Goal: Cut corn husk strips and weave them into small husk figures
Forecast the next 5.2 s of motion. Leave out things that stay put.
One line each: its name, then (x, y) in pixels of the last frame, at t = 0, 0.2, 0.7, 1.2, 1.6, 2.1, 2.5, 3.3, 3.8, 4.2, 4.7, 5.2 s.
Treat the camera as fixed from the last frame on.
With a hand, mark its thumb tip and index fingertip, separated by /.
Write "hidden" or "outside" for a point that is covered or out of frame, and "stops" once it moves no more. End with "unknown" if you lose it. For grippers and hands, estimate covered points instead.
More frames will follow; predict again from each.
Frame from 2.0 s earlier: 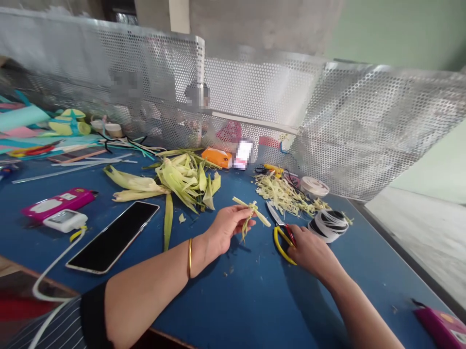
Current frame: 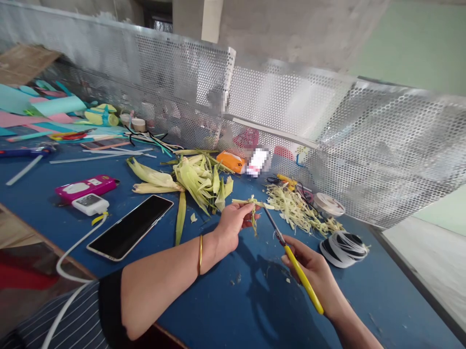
scissors with yellow and red handles: (287, 248) (287, 249) (300, 239) (295, 249) (293, 250) (295, 252) (300, 245) (291, 261) stops
small woven corn husk figure: (253, 207) (253, 207) (251, 207) (260, 212) (262, 215) (263, 216) (261, 217) (273, 234) (278, 240) (278, 238) (277, 238) (278, 245)
left hand: (255, 204)/(258, 206) (255, 204)/(257, 206) (257, 204)/(256, 205) (259, 213)/(263, 214) (260, 218)/(265, 219) (261, 220)/(265, 219) (266, 217)/(264, 214) (278, 230)/(277, 236) (275, 231)/(282, 238) (289, 245)/(283, 242) (287, 238)/(280, 236) (286, 245)/(279, 243)
right hand: (277, 257)/(274, 238) (277, 256)/(274, 238) (289, 246)/(287, 233) (285, 263)/(287, 236) (285, 262)/(284, 238) (285, 263)/(283, 240) (292, 246)/(298, 235) (294, 240)/(288, 234) (290, 241)/(285, 247) (286, 244)/(283, 253) (280, 245)/(277, 248) (275, 249)/(277, 262)

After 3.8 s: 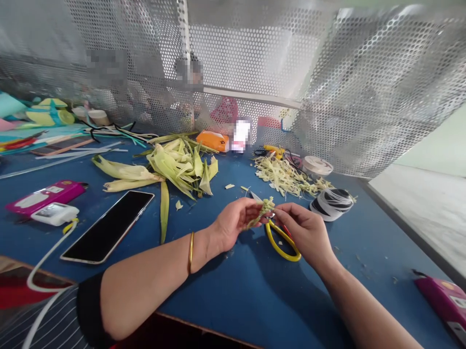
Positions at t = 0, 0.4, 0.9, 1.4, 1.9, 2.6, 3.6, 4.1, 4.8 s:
left hand: (260, 203)/(268, 208) (274, 213)/(268, 212) (271, 207)/(265, 206) (271, 214)/(265, 213) (264, 206)/(260, 213) (274, 206)/(267, 215) (270, 206)/(263, 211) (277, 214)/(263, 217) (272, 215)/(266, 216)
right hand: (275, 209)/(272, 216) (272, 213)/(271, 222) (265, 215)/(264, 218) (261, 220)/(265, 232) (261, 223)/(266, 235) (264, 217)/(269, 232) (264, 217)/(265, 226) (266, 216)/(271, 228) (269, 214)/(273, 224)

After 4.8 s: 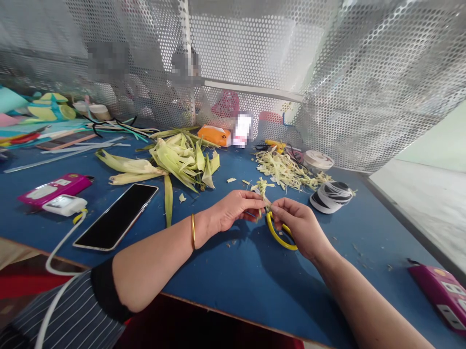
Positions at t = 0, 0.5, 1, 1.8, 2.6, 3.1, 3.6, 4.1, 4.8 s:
small woven corn husk figure: (261, 195) (261, 198) (260, 200) (258, 195) (258, 196) (267, 207) (271, 207) (270, 204) (269, 201)
left hand: (272, 205)/(266, 207) (275, 207)/(261, 214) (273, 204)/(262, 212) (268, 199)/(264, 205) (271, 201)/(265, 204) (277, 216)/(266, 226) (280, 214)/(273, 223) (263, 214)/(262, 222) (274, 202)/(272, 209)
right hand: (269, 205)/(273, 215) (273, 204)/(276, 214) (274, 208)/(276, 216) (273, 205)/(272, 209) (268, 209)/(268, 219) (269, 204)/(263, 206) (273, 200)/(270, 206) (266, 207)/(269, 210) (275, 202)/(269, 199)

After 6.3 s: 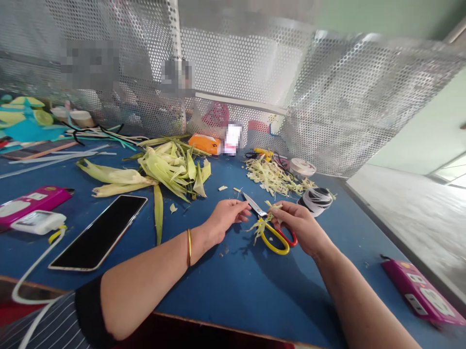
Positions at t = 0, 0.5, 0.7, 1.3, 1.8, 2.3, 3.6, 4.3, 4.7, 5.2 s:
scissors with yellow and red handles: (268, 225) (268, 225) (268, 225) (263, 223) (281, 201) (274, 204) (286, 230) (278, 201) (273, 205) (262, 211)
left hand: (249, 203)/(251, 211) (251, 212)/(252, 216) (252, 215)/(253, 219) (235, 207)/(226, 184) (256, 195)/(239, 182) (234, 177)/(234, 169) (210, 187)/(216, 188) (216, 199)/(224, 199) (228, 214)/(236, 218) (238, 227)/(240, 232)

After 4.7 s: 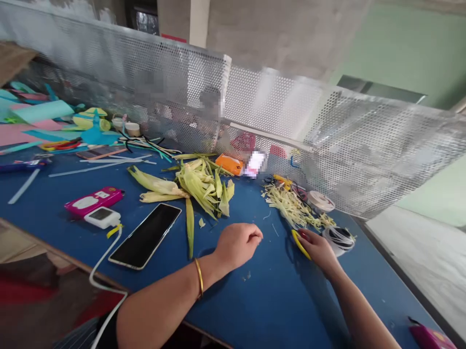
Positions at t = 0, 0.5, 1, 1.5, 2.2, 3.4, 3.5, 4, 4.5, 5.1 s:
scissors with yellow and red handles: (296, 235) (286, 240) (306, 247) stops
tapered corn husk leaf: (224, 202) (224, 202) (221, 204) (264, 204) (266, 226) (277, 225) stops
left hand: (257, 237)/(263, 242) (264, 251)/(265, 256) (267, 232)/(261, 242) (259, 221)/(256, 228) (267, 224)/(265, 226) (269, 236)/(270, 238) (268, 233)/(269, 235) (271, 234)/(274, 237) stops
right hand: (294, 237)/(295, 233) (289, 246)/(288, 238) (225, 203)/(227, 211) (269, 216)/(268, 226) (270, 233)/(270, 245) (272, 233)/(276, 242) (273, 234)/(274, 244) stops

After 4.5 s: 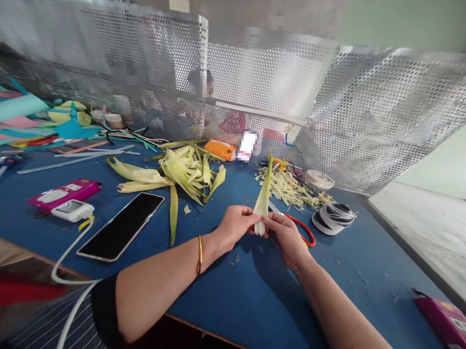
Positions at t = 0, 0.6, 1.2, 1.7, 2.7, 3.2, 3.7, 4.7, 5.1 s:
scissors with yellow and red handles: (293, 224) (293, 224) (293, 224) (293, 224) (279, 217) (279, 218) (279, 219) (279, 221) (256, 224)
tapered corn husk leaf: (262, 202) (260, 203) (258, 198) (261, 197) (245, 201) (230, 196) (231, 198) (225, 198) (219, 192)
left hand: (262, 216)/(263, 220) (260, 218)/(260, 221) (257, 214)/(256, 218) (256, 206)/(254, 213) (255, 199)/(253, 207) (244, 187)/(245, 195) (246, 190)/(246, 198) (241, 186)/(242, 194) (231, 177)/(234, 184)
right hand: (261, 215)/(263, 226) (259, 215)/(264, 227) (256, 217)/(259, 226) (262, 212)/(264, 221) (287, 227)/(286, 209) (265, 225)/(270, 205) unknown

